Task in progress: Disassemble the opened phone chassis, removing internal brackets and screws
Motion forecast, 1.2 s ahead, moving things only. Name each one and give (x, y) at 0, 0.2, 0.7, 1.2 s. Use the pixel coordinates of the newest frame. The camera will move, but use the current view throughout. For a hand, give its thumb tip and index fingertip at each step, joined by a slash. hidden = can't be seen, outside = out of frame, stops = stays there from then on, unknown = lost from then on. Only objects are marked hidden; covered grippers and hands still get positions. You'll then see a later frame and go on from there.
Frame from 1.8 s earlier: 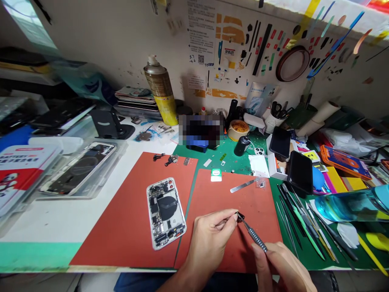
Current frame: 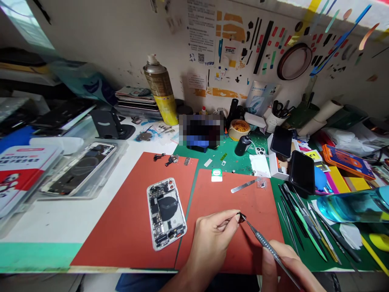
small black phone component: (242, 217) (243, 217) (252, 235) (254, 250)
silver screwdriver with red cap: (269, 247) (272, 248) (281, 250) (271, 250)
left hand: (240, 216)/(244, 218) (241, 216)/(244, 215) (253, 235)/(254, 231) (251, 241)/(258, 249)

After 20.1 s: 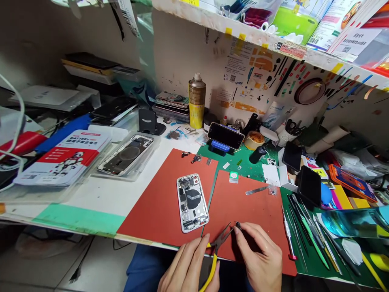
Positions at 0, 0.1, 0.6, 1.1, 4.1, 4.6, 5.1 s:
small black phone component: (238, 225) (239, 225) (237, 226) (237, 227) hidden hidden (230, 237)
silver screwdriver with red cap: (288, 233) (288, 233) (288, 233) (288, 233) (262, 218) stops
yellow-handled needle-nose pliers: hidden (215, 248) (214, 248) (214, 249) hidden hidden (209, 254)
right hand: (239, 231)/(237, 228) (240, 231)/(237, 229) (239, 231)/(236, 230) (238, 234)/(236, 230) (270, 205)/(266, 204) (269, 205)/(266, 205) (271, 208)/(264, 203)

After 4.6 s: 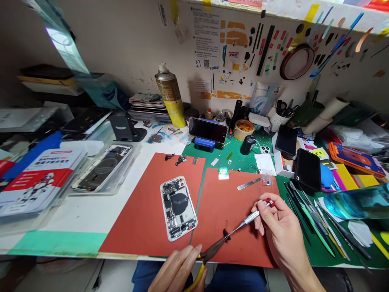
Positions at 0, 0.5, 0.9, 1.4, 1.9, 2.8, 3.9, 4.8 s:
small black phone component: hidden (225, 237) (216, 242) (215, 247) (214, 247) (248, 252) hidden (247, 251)
silver screwdriver with red cap: (252, 217) (252, 219) (251, 221) (270, 241) (254, 280) (276, 284) hidden (272, 279)
yellow-handled needle-nose pliers: hidden (203, 258) (203, 257) (201, 257) (208, 262) (206, 270) (206, 262) (215, 266)
right hand: (259, 201)/(258, 199) (261, 203)/(254, 198) (260, 206)/(254, 202) (278, 216)/(270, 208) (233, 262)/(227, 257) (251, 260)/(240, 245) unknown

